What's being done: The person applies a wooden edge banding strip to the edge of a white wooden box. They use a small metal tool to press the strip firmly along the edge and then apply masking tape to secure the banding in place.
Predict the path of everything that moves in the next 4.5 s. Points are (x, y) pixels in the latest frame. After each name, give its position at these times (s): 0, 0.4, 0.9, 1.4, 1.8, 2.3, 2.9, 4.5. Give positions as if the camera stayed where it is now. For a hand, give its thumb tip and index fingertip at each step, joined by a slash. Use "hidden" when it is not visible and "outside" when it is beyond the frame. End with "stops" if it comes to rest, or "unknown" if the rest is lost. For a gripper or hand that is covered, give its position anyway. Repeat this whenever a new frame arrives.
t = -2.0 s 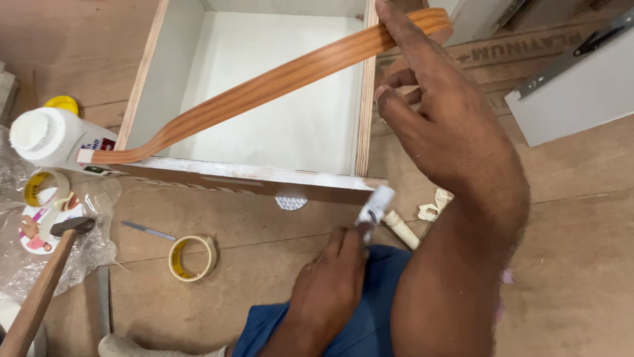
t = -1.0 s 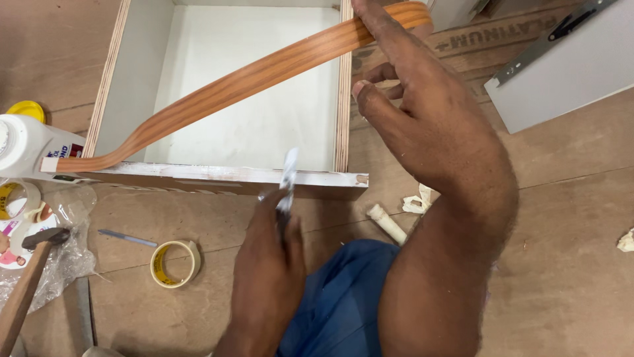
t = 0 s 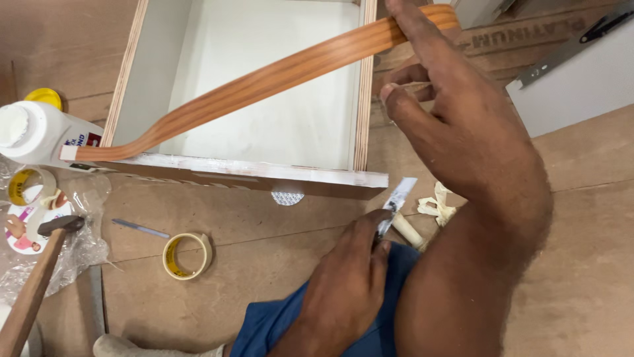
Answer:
wood-grain edge banding strip: (292, 70) (294, 74) (289, 77) (290, 83) (281, 81) (280, 86) (271, 93) (235, 91)
small metal glue spreader: (395, 204) (294, 170) (379, 195) (227, 168) (282, 191) (210, 187) (240, 208) (186, 200)
left hand: (385, 242)/(384, 210) (289, 212)/(287, 183) (365, 234)/(357, 213) (227, 205)/(221, 178) (273, 223)/(271, 192) (222, 227)/(213, 200) (232, 247)/(230, 220) (176, 233)/(169, 204)
right hand: (386, 89)/outside (389, 91)/outside (389, 90)/outside (401, 93)/outside (399, 84)/outside (405, 82)/(404, 33) (386, 69)/(386, 66) (356, 64)/(341, 54)

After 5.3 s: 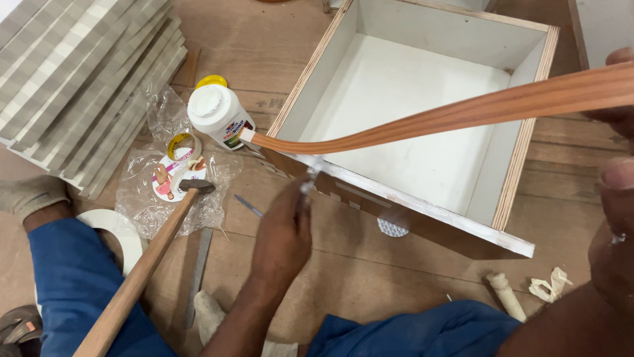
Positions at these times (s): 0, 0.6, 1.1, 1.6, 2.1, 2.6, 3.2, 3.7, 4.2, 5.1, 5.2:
wood-grain edge banding strip: (457, 119) (471, 118) (493, 108) (504, 104) (493, 102) (511, 99) (564, 82) (614, 89) (529, 127) (455, 165) (457, 164)
small metal glue spreader: (310, 178) (412, 215) (372, 199) (477, 254) (550, 260) (486, 237) (436, 188) (390, 211) (414, 221) (462, 250) (469, 249)
left hand: (305, 200)/(303, 175) (388, 244)/(390, 215) (375, 239)/(372, 209) (456, 288)/(455, 261) (518, 304)/(521, 266) (485, 280)/(474, 240) (430, 232)/(427, 194) (381, 249)/(379, 218) (405, 261)/(406, 220) (446, 286)/(449, 251) (454, 283)/(458, 248)

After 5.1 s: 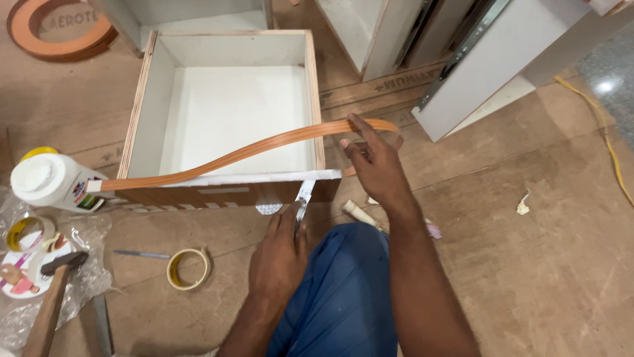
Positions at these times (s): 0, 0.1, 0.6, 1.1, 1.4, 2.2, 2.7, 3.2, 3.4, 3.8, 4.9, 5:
wood-grain edge banding strip: (269, 143) (272, 141) (274, 145) (274, 147) (274, 147) (270, 149) (274, 150) (275, 148) (276, 147) (266, 154) (256, 170) (251, 172)
small metal glue spreader: (303, 198) (306, 195) (282, 171) (262, 170) (270, 168) (335, 175) (342, 174) (331, 185) (341, 198) (305, 223) (11, 196) (11, 196)
left hand: (303, 228)/(298, 204) (307, 222)/(302, 198) (288, 201)/(282, 178) (273, 193)/(268, 177) (276, 195)/(268, 175) (340, 210)/(335, 184) (346, 212)/(340, 183) (330, 223)/(326, 196) (331, 229)/(333, 206) (293, 246)/(291, 218) (129, 212)/(77, 196) (228, 238)/(194, 202)
right hand: (343, 144)/(352, 115) (346, 144)/(355, 116) (346, 147)/(355, 117) (345, 150)/(354, 117) (346, 149)/(355, 117) (353, 149)/(357, 119) (358, 151)/(359, 118) (361, 153)/(360, 119) (360, 153)/(361, 119) (361, 156)/(360, 125) (354, 173)/(359, 148) (335, 170)/(330, 150)

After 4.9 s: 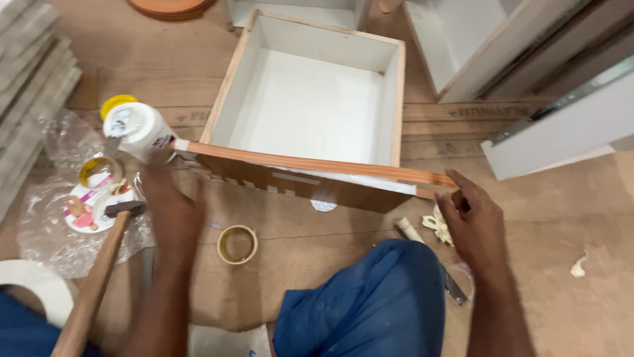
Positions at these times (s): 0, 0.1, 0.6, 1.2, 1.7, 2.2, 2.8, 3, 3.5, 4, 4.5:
wood-grain edge banding strip: (332, 166) (335, 167) (343, 169) (343, 169) (343, 169) (343, 169) (334, 167) (337, 170) (341, 171) stops
left hand: (210, 176)/(171, 150) (301, 227)/(278, 183) (415, 296)/(375, 205) (380, 298)/(345, 224) (354, 295)/(334, 233) (329, 263)/(319, 219) (241, 157)/(242, 144) (244, 155)/(245, 145) (243, 155)/(245, 148) (247, 157)/(248, 147) (260, 161)/(260, 152)
right hand: (436, 195)/(445, 171) (429, 189)/(422, 166) (427, 194)/(385, 156) (344, 230)/(319, 199) (367, 245)/(364, 192) (290, 280)/(284, 254) (378, 180)/(380, 163) (386, 184)/(390, 170) (425, 194)/(424, 176) (431, 198)/(430, 184) (406, 200)/(410, 167)

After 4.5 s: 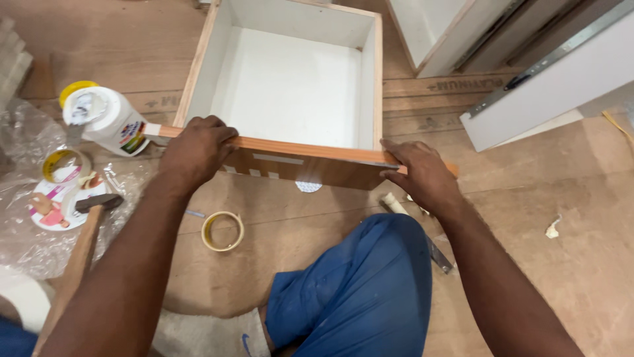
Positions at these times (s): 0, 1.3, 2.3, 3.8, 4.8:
masking tape roll: (222, 231) (222, 231) (224, 181) (228, 177) (237, 194)
left hand: (234, 147)/(234, 137) (172, 171)/(152, 147) (203, 199)/(206, 187) (210, 163)/(221, 185) (214, 176)/(228, 189)
right hand: (386, 175)/(388, 142) (295, 172)/(292, 150) (197, 159)/(212, 162) (213, 145)/(223, 141) (205, 169)/(217, 155)

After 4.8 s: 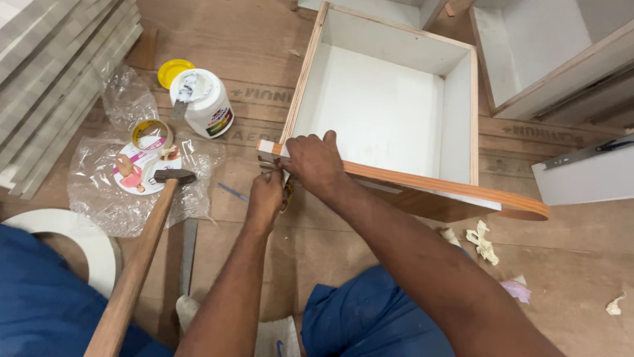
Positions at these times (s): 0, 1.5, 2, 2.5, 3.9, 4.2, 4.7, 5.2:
masking tape roll: (285, 192) (299, 192) (301, 185) (302, 182) (330, 191) (322, 186) (323, 195) (327, 193)
left hand: (280, 174)/(289, 188) (309, 177)/(314, 191) (304, 171)/(312, 190) (303, 168)/(311, 189) (337, 194)/(341, 195) (330, 178)/(337, 195) stops
right hand: (281, 167)/(294, 156) (312, 138)/(323, 146) (308, 141)/(320, 142) (301, 141)/(304, 142) (331, 170)/(338, 174) (333, 138)/(338, 146) (327, 160)/(327, 169) (328, 170)/(339, 170)

